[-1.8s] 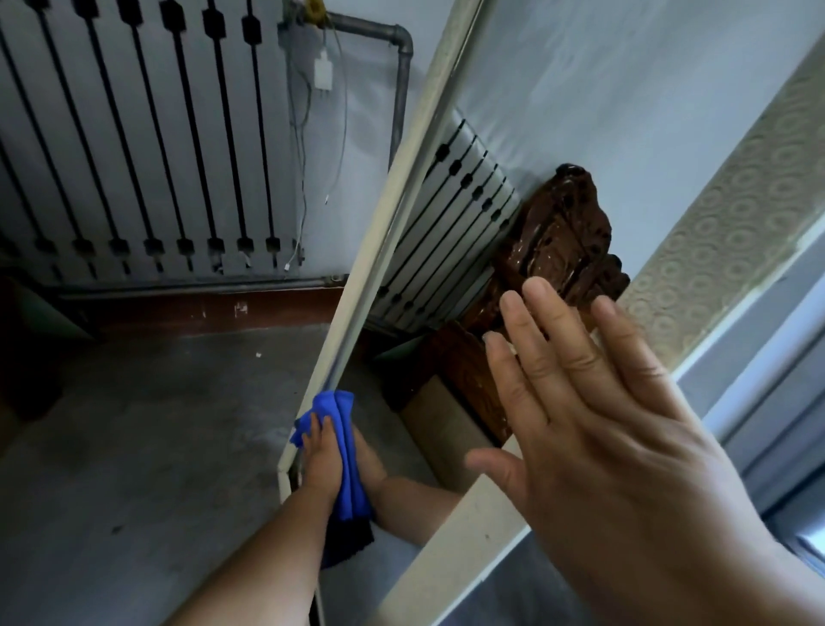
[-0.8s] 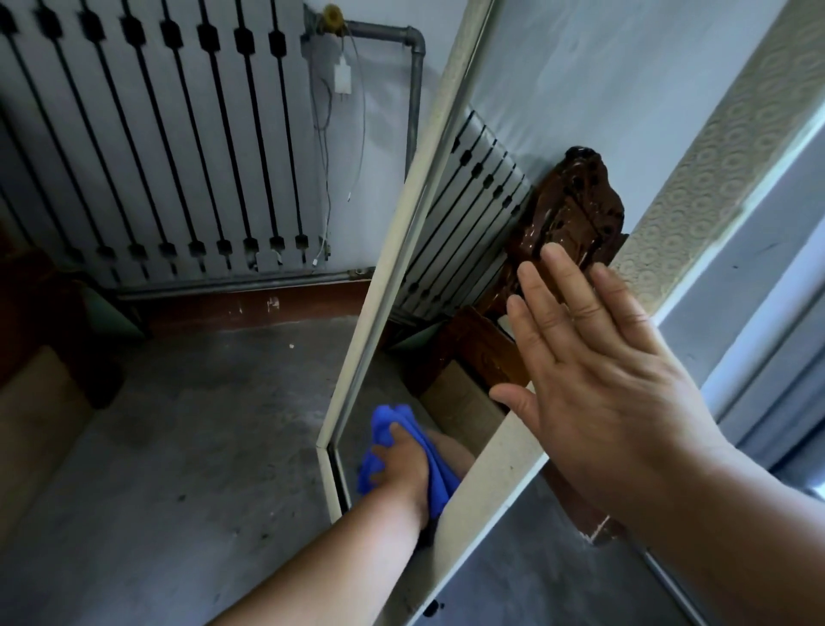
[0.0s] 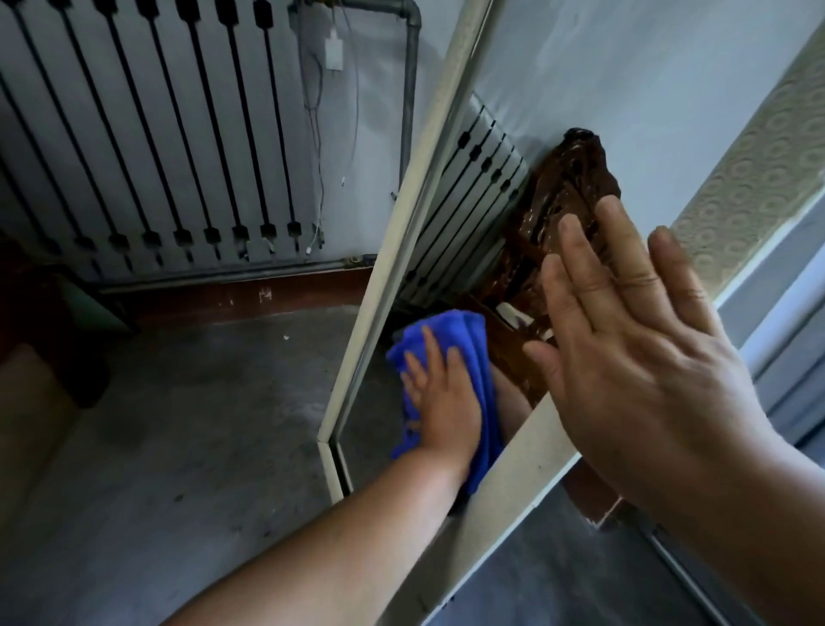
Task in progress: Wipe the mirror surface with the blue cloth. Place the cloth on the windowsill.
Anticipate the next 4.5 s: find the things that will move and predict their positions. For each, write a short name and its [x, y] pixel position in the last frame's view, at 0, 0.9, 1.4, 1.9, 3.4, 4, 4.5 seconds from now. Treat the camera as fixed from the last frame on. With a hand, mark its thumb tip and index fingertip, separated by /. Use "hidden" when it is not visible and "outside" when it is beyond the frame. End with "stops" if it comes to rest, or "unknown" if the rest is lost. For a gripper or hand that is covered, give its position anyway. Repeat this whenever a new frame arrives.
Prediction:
blue cloth: [462, 374] [377, 482] [472, 419] [505, 438] outside [775, 212] hidden
left hand: [446, 354]/[428, 334] [357, 458]/[362, 463] [469, 389]/[432, 354] [500, 456]/[468, 377] [706, 133]/[667, 79] [567, 155]/[543, 134] outside
right hand: [538, 316]/[583, 235] [522, 335]/[557, 248] [538, 349]/[562, 265] [607, 349]/[633, 257] [667, 336]/[701, 233] [801, 348]/outside outside

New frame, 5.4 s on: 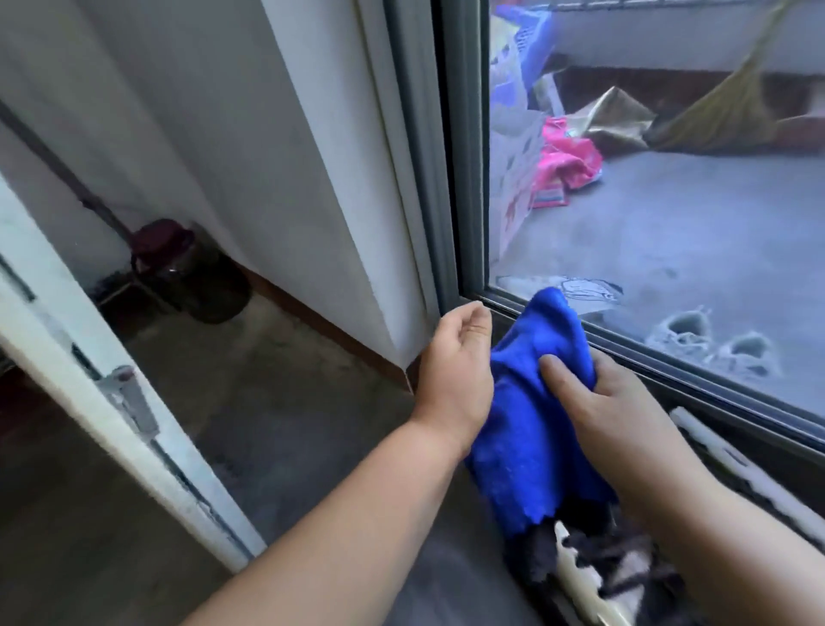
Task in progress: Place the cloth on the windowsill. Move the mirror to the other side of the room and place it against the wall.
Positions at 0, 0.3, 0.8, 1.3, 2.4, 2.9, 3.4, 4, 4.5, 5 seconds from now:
blue cloth: [535, 419] [652, 539] [683, 527] hidden hidden hidden hidden hidden hidden hidden
left hand: [484, 305]/[487, 298] [516, 344]/[517, 333] [522, 187]/[520, 172] unknown
right hand: [542, 357]/[530, 374] [673, 491]/[698, 512] [709, 508]/[732, 464] unknown

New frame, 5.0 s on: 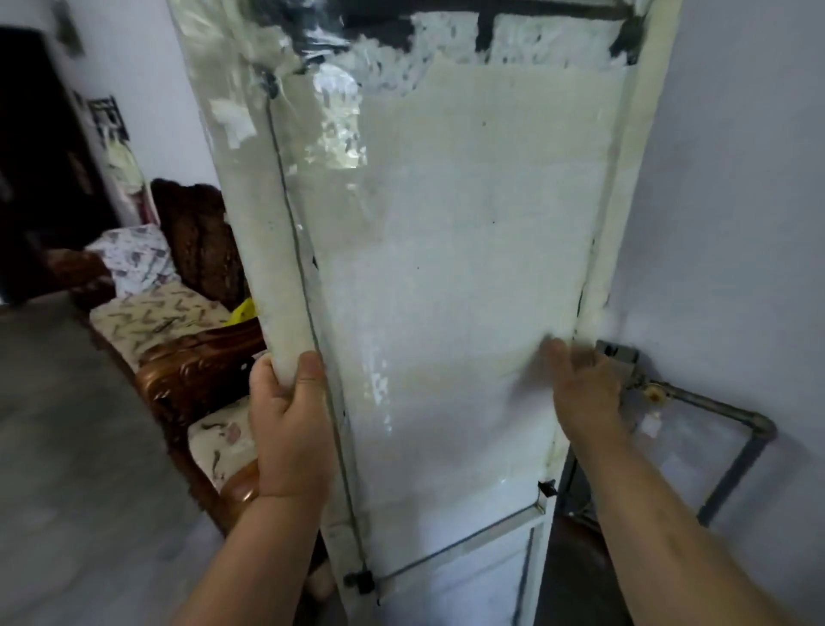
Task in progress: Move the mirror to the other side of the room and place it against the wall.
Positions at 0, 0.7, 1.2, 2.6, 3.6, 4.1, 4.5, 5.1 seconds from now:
tall mirror with cream frame: [445, 342] [429, 343] [431, 352] outside outside outside outside outside
left hand: [303, 352]/[302, 341] [308, 386]/[309, 410] [302, 404]/[325, 442] outside outside outside outside outside
right hand: [552, 330]/[577, 351] [575, 318]/[564, 327] [567, 327]/[552, 343] [60, 348]/[57, 391] outside outside outside outside

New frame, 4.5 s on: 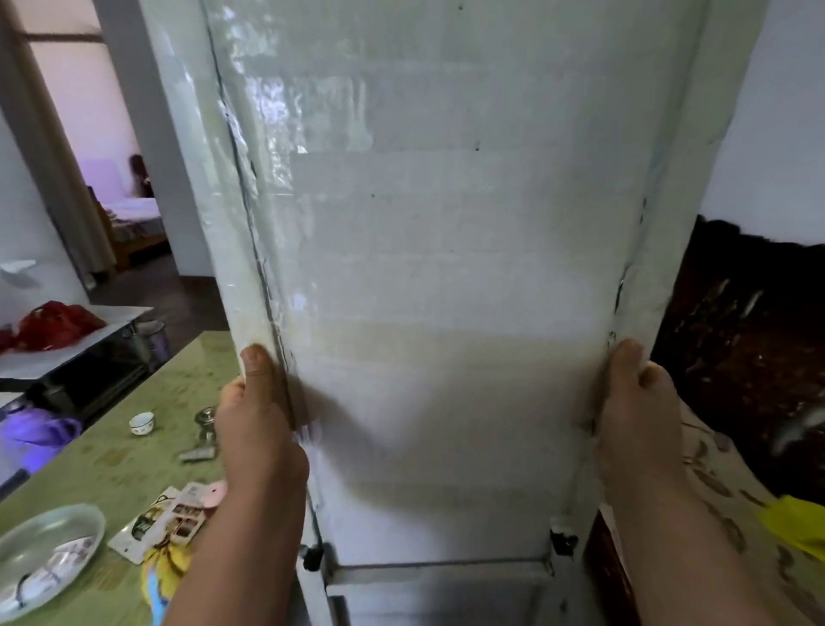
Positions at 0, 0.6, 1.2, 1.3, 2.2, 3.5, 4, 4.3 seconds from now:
tall mirror with cream frame: [445, 329] [448, 227] [438, 195] [439, 192] [423, 178] [400, 170] [384, 170] [377, 170]
left hand: [243, 344]/[277, 385] [353, 229]/[366, 247] [375, 192]/[381, 208] [381, 186]/[384, 202] [381, 180]/[387, 183] [373, 171]/[378, 178] [363, 174]/[368, 178] [360, 173]/[365, 178]
right hand: [635, 336]/[620, 386] [540, 232]/[529, 248] [500, 202]/[495, 214] [497, 198]/[492, 211] [462, 181]/[458, 188] [427, 172]/[424, 179] [407, 168]/[404, 176] [397, 169]/[394, 177]

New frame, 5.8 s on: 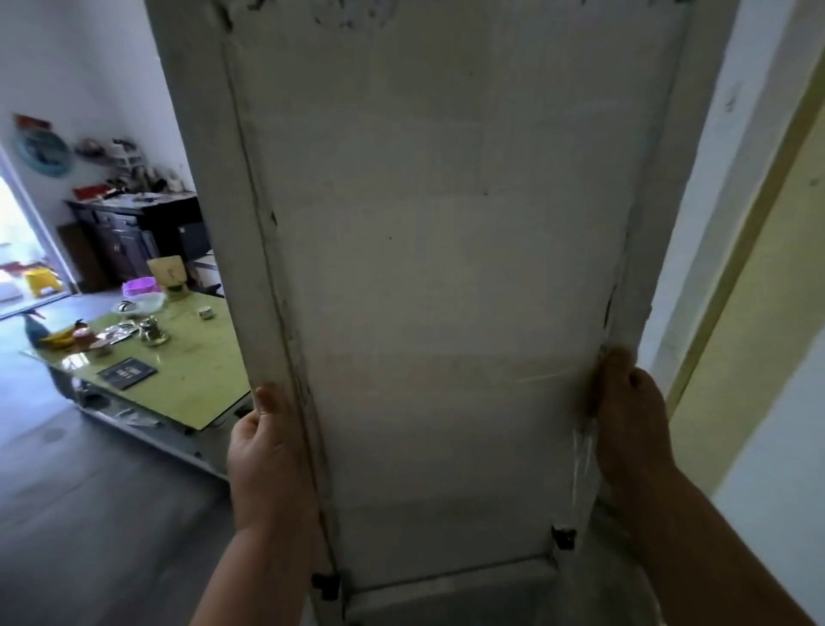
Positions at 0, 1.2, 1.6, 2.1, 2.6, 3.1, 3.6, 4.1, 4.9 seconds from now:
tall mirror with cream frame: [445, 355] [446, 478] [469, 523] outside outside hidden hidden hidden hidden
left hand: [265, 379]/[297, 396] [215, 615]/[231, 625] outside outside outside unknown
right hand: [625, 345]/[593, 385] [634, 423]/[603, 449] [613, 463]/[634, 437] outside/[494, 506] unknown

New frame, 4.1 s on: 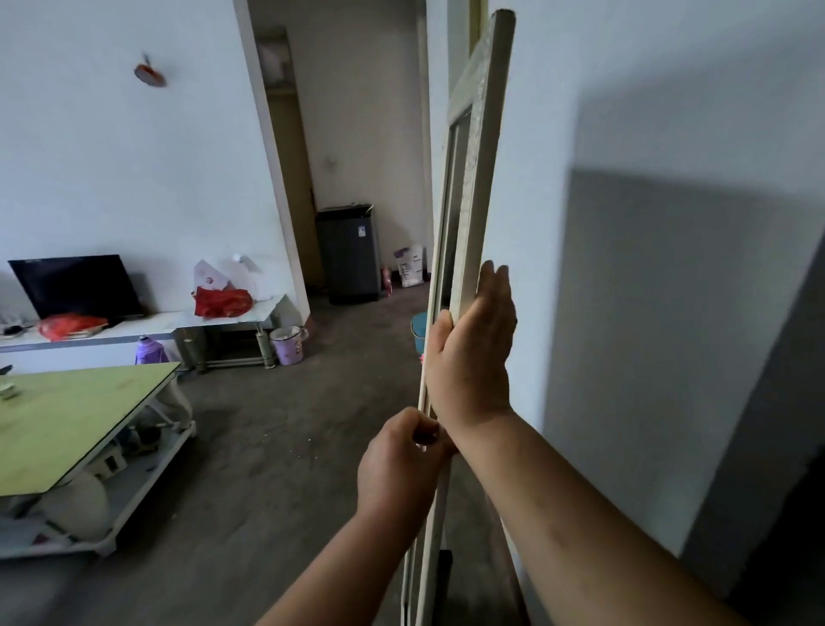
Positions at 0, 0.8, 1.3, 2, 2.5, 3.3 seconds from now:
tall mirror with cream frame: [445, 355] [524, 351] [539, 348] [548, 348] [549, 353] [543, 360]
left hand: [454, 437]/[443, 435] [555, 434]/[531, 411] [587, 416]/[561, 399] [595, 417]/[583, 399] [598, 427]/[577, 407] [521, 419]/[509, 396]
right hand: [450, 305]/[488, 267] [545, 323]/[619, 277] [583, 325]/[654, 281] [603, 343]/[648, 278] [618, 356]/[637, 288] [602, 356]/[624, 314]

